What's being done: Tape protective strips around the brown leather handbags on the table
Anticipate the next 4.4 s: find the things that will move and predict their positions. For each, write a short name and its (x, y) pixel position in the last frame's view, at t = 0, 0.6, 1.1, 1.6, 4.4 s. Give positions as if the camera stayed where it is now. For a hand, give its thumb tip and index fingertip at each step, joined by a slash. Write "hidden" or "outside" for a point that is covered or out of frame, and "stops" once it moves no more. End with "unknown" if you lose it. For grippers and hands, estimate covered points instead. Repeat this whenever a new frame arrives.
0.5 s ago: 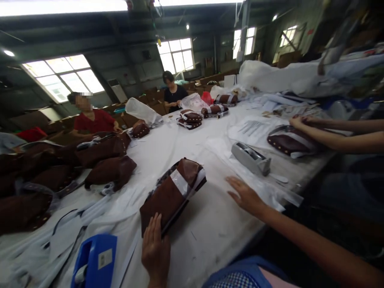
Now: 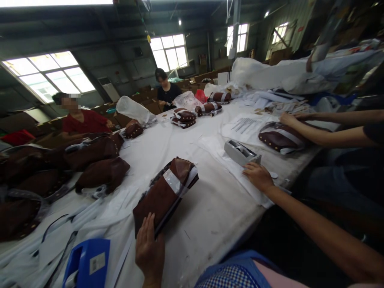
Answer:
brown leather handbag: (166, 194) (162, 194) (155, 192) (146, 187) (187, 192)
translucent white protective strip: hidden (223, 212) (214, 217) (205, 222) hidden
left hand: (156, 230)/(151, 215) (152, 228)/(144, 214) (149, 224)/(135, 215) (141, 219)/(126, 214) (185, 220)/(185, 211)
right hand: (245, 172)/(241, 173) (213, 187)/(215, 175) (196, 185)/(198, 175) (178, 205)/(176, 190) unknown

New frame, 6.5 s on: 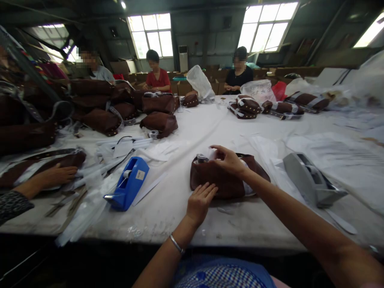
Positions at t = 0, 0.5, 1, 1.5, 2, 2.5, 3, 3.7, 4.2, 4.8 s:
translucent white protective strip: (213, 155) (214, 174) (215, 175) stops
left hand: (210, 194)/(218, 188) (206, 195)/(211, 185) (207, 192)/(216, 181) (207, 197)/(216, 186) (204, 197)/(215, 184) (202, 197)/(213, 182) (209, 198)/(218, 190) (212, 199)/(218, 189) stops
right hand: (210, 161)/(209, 147) (221, 199)/(212, 197) (229, 212)/(229, 209) (224, 222)/(227, 221) (224, 203)/(216, 201) (227, 211)/(217, 210) (225, 207)/(221, 204) (235, 219)/(225, 208) (229, 218)/(223, 215) (231, 212)/(224, 212)

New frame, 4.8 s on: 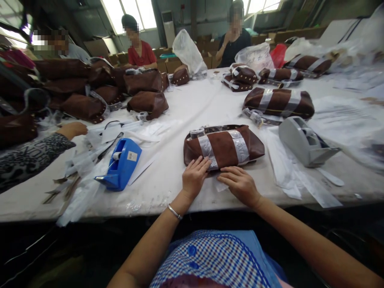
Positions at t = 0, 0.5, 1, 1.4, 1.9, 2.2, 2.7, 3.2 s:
brown leather handbag: (223, 147) (223, 148) (223, 149) (225, 150) (229, 149) (230, 150) (226, 150) (225, 148)
right hand: (225, 180)/(218, 180) (220, 186)/(213, 186) (226, 177)/(217, 173) (215, 191)/(208, 188) unknown

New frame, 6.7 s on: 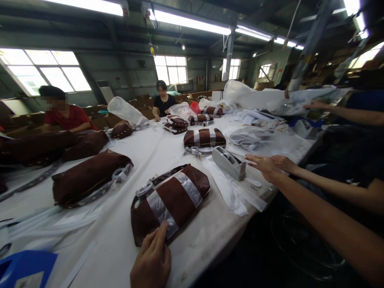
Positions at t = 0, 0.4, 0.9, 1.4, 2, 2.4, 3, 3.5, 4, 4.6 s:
brown leather handbag: (170, 202) (170, 202) (176, 199) (185, 193) (185, 193) (185, 191) (181, 196) (161, 213) (194, 113) (209, 119)
brown leather handbag: (91, 178) (91, 178) (91, 178) (91, 178) (91, 178) (91, 178) (91, 178) (91, 178) (91, 178) (96, 169)
translucent white protective strip: (160, 210) (160, 210) (164, 206) (172, 198) (174, 194) (175, 200) (166, 205) (135, 227) (176, 107) (204, 119)
left hand: (161, 242)/(166, 220) (161, 242)/(166, 220) (158, 253)/(162, 219) (159, 253)/(156, 216) (162, 255)/(166, 226) (162, 256)/(167, 227) (168, 227)/(167, 209) unknown
right hand: (248, 157)/(247, 161) (246, 169)/(248, 173) (238, 206)/(229, 207) (164, 225)/(168, 221) (165, 218)/(165, 213) (148, 178)/(148, 172) (191, 172)/(193, 165) (186, 180)/(183, 186) (198, 111)/(190, 116) (168, 188)/(166, 190)

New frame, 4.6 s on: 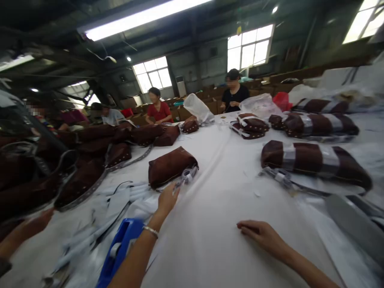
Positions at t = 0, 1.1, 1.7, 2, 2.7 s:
brown leather handbag: (172, 167) (249, 216) (193, 279) (194, 266) (201, 255)
left hand: (178, 189)/(177, 183) (213, 176)/(214, 154) outside outside/(179, 277) outside/(184, 262)
right hand: (241, 227)/(236, 225) outside/(264, 237) outside/(274, 247) (238, 264)/(238, 228) outside/(253, 252)

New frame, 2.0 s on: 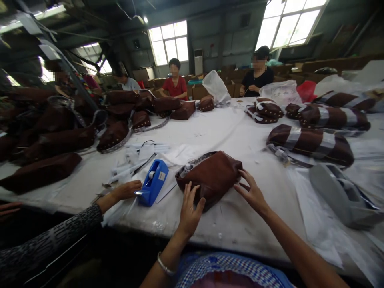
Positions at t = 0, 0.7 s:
right hand: (236, 186)/(240, 171) (245, 197)/(248, 182)

